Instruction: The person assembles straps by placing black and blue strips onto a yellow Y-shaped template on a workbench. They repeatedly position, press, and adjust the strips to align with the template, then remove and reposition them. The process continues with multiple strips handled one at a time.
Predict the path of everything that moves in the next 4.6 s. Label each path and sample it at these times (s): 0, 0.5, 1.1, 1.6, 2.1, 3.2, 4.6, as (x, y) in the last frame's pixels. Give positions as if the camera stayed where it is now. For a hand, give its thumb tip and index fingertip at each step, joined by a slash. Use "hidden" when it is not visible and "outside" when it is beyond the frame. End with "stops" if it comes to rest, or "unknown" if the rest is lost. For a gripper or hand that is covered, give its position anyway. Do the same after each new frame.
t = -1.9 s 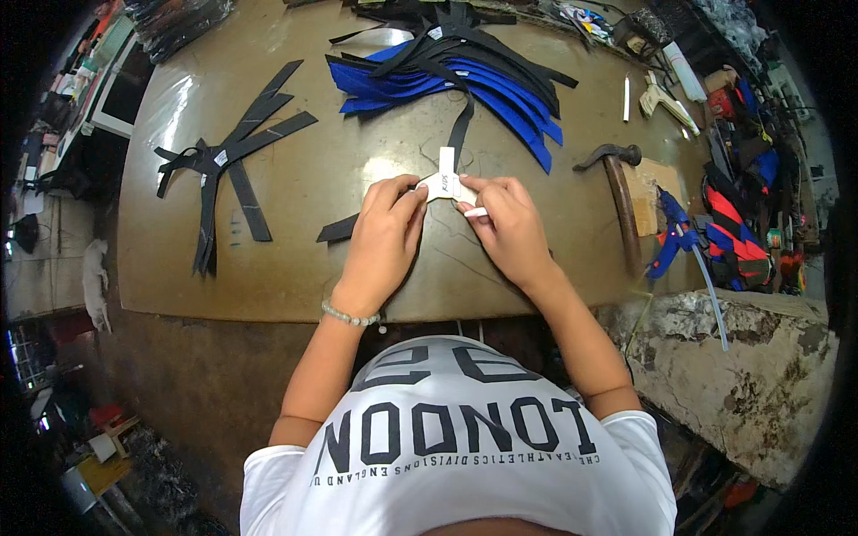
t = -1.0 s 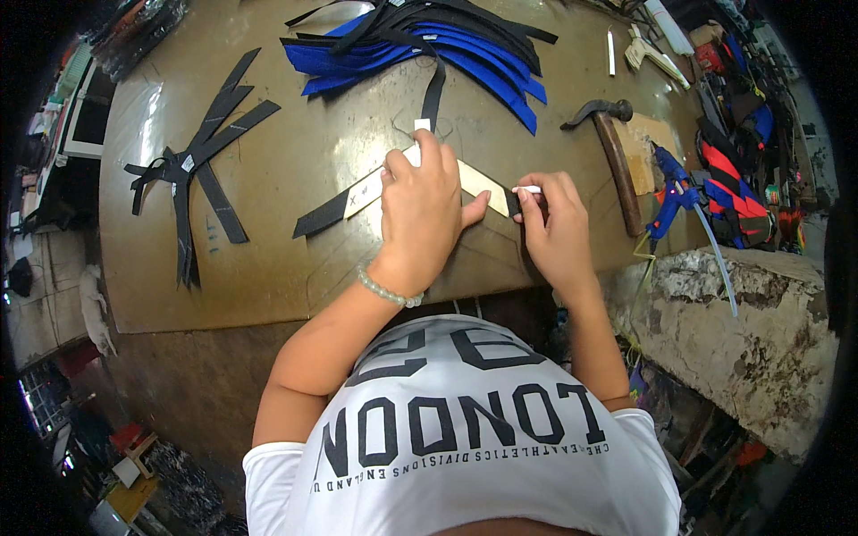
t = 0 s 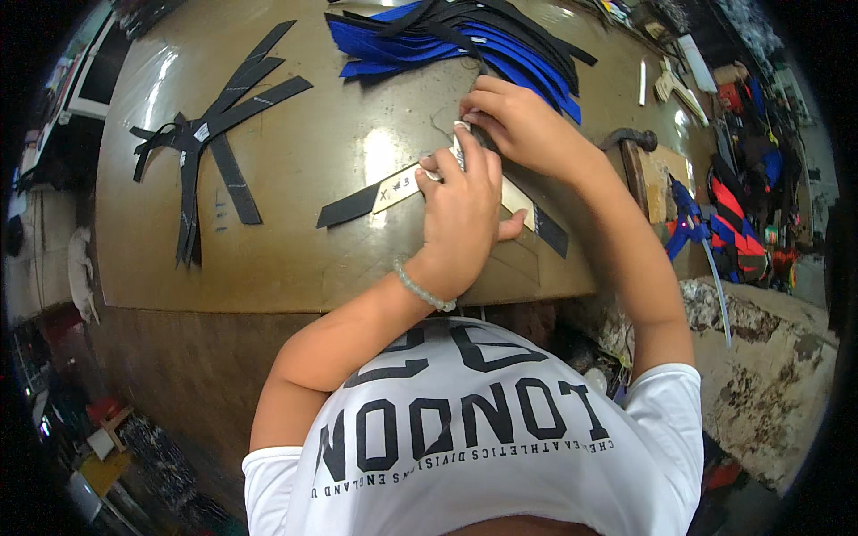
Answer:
yellow and cream Y-shaped template: (422, 180) (423, 174) (455, 160) (471, 150) (456, 159) (539, 141) (539, 141)
black Y-shaped strap: (351, 206) (351, 206) (351, 206) (351, 206) (351, 206) (226, 112) (230, 116)
left hand: (510, 216)/(469, 151) (508, 212)/(468, 157) (398, 209)/(419, 175) (450, 229)/(431, 187) (450, 217)/(430, 173) (221, 117)/(199, 96) (479, 146)/(494, 129)
right hand: (473, 122)/(467, 114) (488, 123)/(474, 116) (473, 146)/(472, 138) (382, 176)/(389, 174) (473, 137)/(490, 127) (558, 162)/(581, 165) (514, 156)/(503, 137)

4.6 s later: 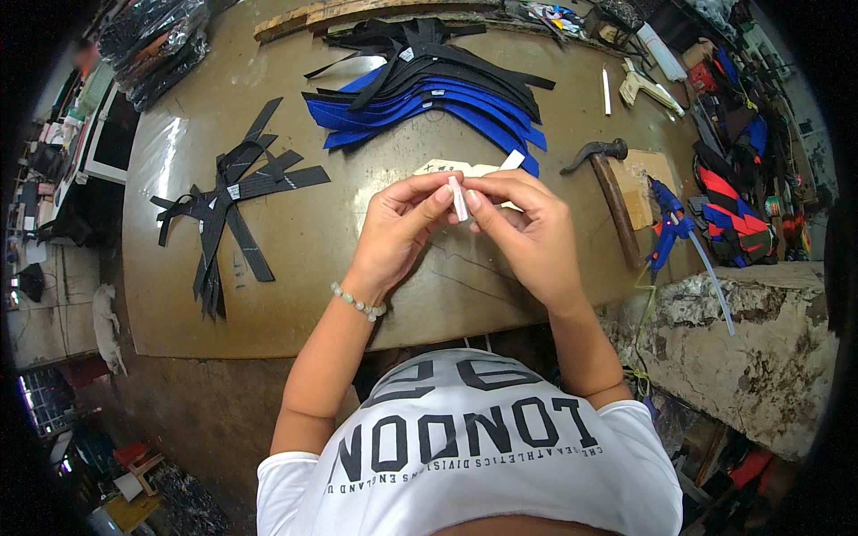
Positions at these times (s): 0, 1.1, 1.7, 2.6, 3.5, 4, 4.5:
short white chalk stick: (459, 198) (455, 198) (458, 206) hidden (454, 205) (452, 211) (450, 216)
pink paper strip: (459, 200) (466, 201) (489, 203) (519, 215) (527, 203) (529, 201) (536, 203)
left hand: (443, 193)/(456, 175) (454, 194)/(459, 181) (455, 193)/(460, 179) (476, 209)/(469, 205) (461, 209)/(467, 195) (455, 198)/(456, 188) (449, 203)/(455, 186)
right hand: (470, 197)/(460, 181) (470, 205)/(475, 197) (515, 209)/(516, 201) (555, 222)/(556, 212) (594, 212)/(596, 208) (600, 218)/(604, 213) (618, 210)/(624, 202)

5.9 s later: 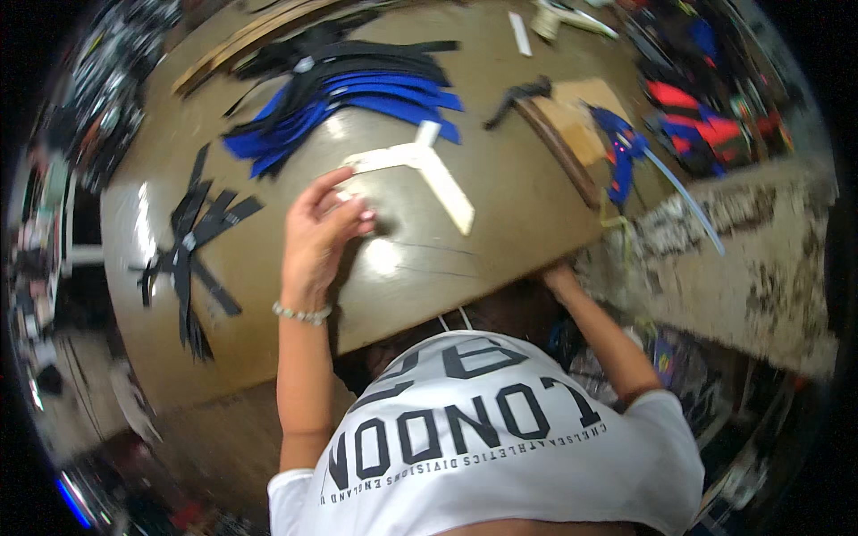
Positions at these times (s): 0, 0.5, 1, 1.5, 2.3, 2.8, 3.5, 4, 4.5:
yellow and cream Y-shaped template: (420, 155) (420, 155) (420, 155) (436, 163) (463, 210) (409, 172) (358, 196) stops
short white chalk stick: (351, 198) (399, 217) (437, 209) hidden hidden hidden hidden hidden (437, 198)
black Y-shaped strap: hidden hidden (300, 63) (311, 64) (340, 177) (332, 153) stops
left hand: (355, 200)/(348, 171) (377, 209)/(378, 177) (436, 214)/(432, 162) (322, 67)/(311, 55) (352, 184)/(326, 165) (279, 204)/(276, 183) (331, 243)/(331, 222) (376, 210)/(356, 183) (415, 209)/(358, 178)
right hand: (519, 259)/(521, 254) (516, 266)/(527, 257) (455, 223)/(440, 180) (433, 181)/(457, 152) (494, 207)/(482, 175) (454, 187)/(462, 154) (391, 216)/(392, 193) (437, 194)/(434, 180) (452, 208)/(442, 196)

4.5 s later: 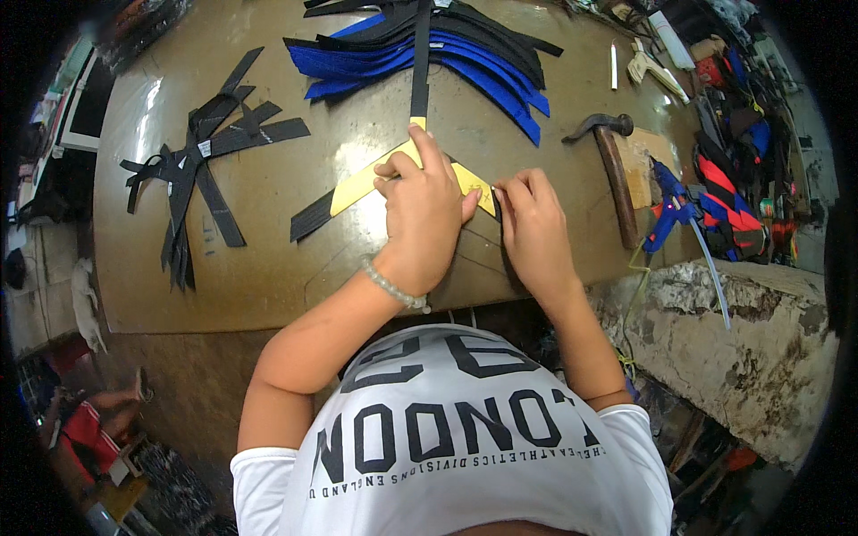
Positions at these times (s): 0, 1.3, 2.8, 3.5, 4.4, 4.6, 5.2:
yellow and cream Y-shaped template: (416, 154) (418, 155) (542, 171) (511, 180) (425, 158) (433, 169) (440, 171)
short white chalk stick: (495, 189) hidden hidden (545, 191) (456, 187) (459, 208) (507, 186)
black Y-shaped strap: (420, 107) (420, 107) (354, 105) (181, 164) stops
black Y-shaped strap: hidden hidden (423, 2) (430, 2) (428, 105) (436, 116) (438, 113)
left hand: (464, 190)/(418, 139) (470, 202)/(416, 155) (312, 136)/(308, 118) (431, 14)/outside (405, 193)/(409, 167) (400, 206)/(412, 181) (436, 185)/(425, 166)
right hand: (506, 204)/(501, 189) (421, 129)/(423, 122) (547, 184)/(570, 207) (543, 198)/(546, 179) (453, 186)/(460, 174) (457, 205)/(464, 196) (496, 189)/(497, 181)

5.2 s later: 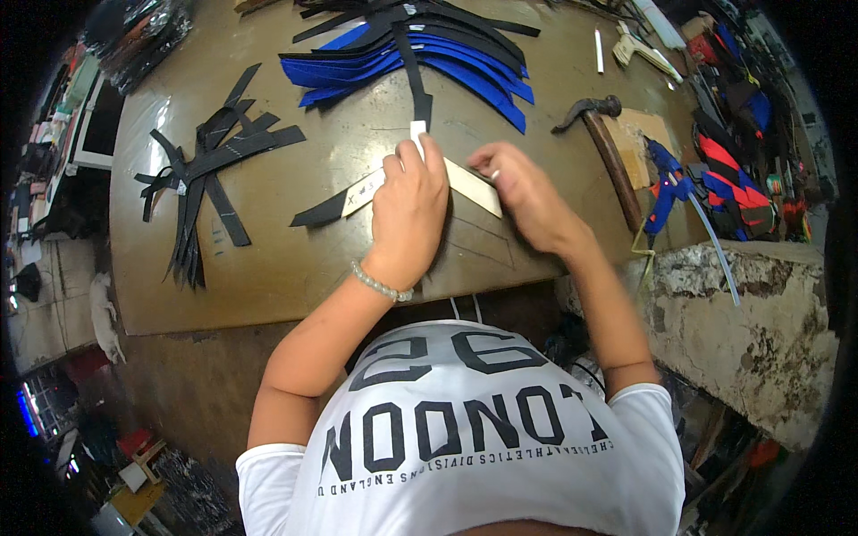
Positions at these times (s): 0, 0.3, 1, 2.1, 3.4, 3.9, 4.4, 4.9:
yellow and cream Y-shaped template: (429, 165) (435, 164) (420, 165) (414, 161) (416, 161) (547, 128) (508, 174) (465, 225)
short white chalk stick: (495, 174) (506, 186) (515, 198) (411, 130) (461, 160) (574, 157) (540, 154) (518, 240)
black Y-shaped strap: (422, 113) (422, 113) (422, 113) (422, 113) (422, 113) (373, 116) (195, 169) (195, 169)
left hand: (429, 180)/(416, 162) (474, 197)/(419, 142) (480, 203)/(420, 145) (462, 223)/(406, 171) (422, 211)/(397, 164) (318, 132)/(319, 123) (280, 58)/(279, 45) (386, 24)/outside
right hand: (483, 177)/(486, 171) (515, 192)/(517, 191) (524, 207)/(516, 196) (420, 134)/(419, 127) (442, 170)/(458, 150) (542, 176)/(562, 176) (536, 165)/(546, 155) (502, 246)/(506, 223)

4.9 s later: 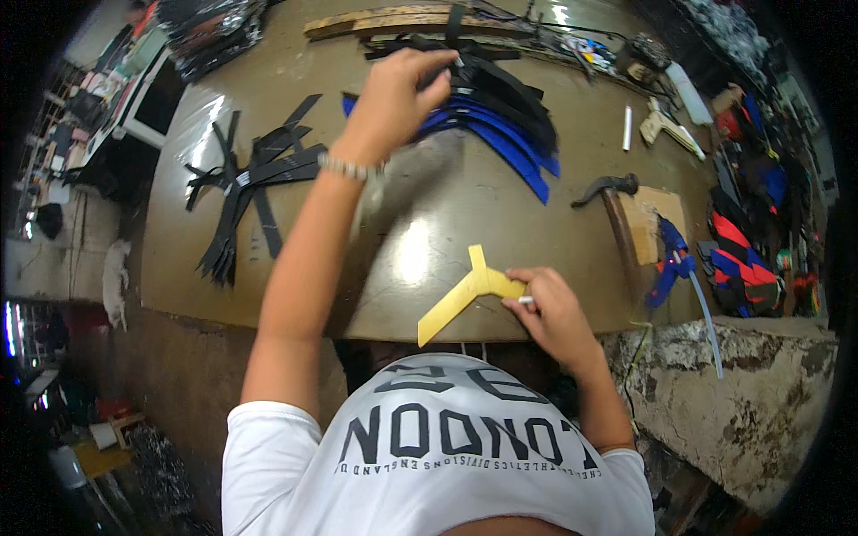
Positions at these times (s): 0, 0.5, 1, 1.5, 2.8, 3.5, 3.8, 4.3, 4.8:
yellow and cream Y-shaped template: (480, 280) (436, 233) (444, 250) (448, 254) stops
short white chalk stick: (526, 300) (476, 253) (487, 269) (483, 273) hidden (663, 217) (532, 223) (515, 208) (493, 224)
black Y-shaped strap: (459, 64) (413, 217) (417, 232) stops
black Y-shaped strap: hidden (438, 187) (446, 193) (431, 203) (426, 220) (426, 216) (428, 205) (411, 194) (396, 184)
purple thread snips: hidden hidden hidden hidden (510, 25) (626, 182) (492, 197) (473, 188) (447, 205)
left hand: (439, 86)/(447, 60) (391, 236)/(397, 217) (433, 173)/(451, 151) (429, 213)/(432, 195) (427, 234)/(435, 217) (408, 224)/(419, 202) (432, 236)/(435, 202) (412, 202)/(408, 198) (373, 166)/(374, 181)
right hand: (511, 304)/(518, 283) (467, 266)/(475, 251) (472, 270)/(489, 267) (476, 275)/(490, 271) (500, 26)/(512, 28) (621, 200)/(622, 209) (501, 214)/(506, 224) (483, 206)/(497, 220) (464, 221)/(477, 234)

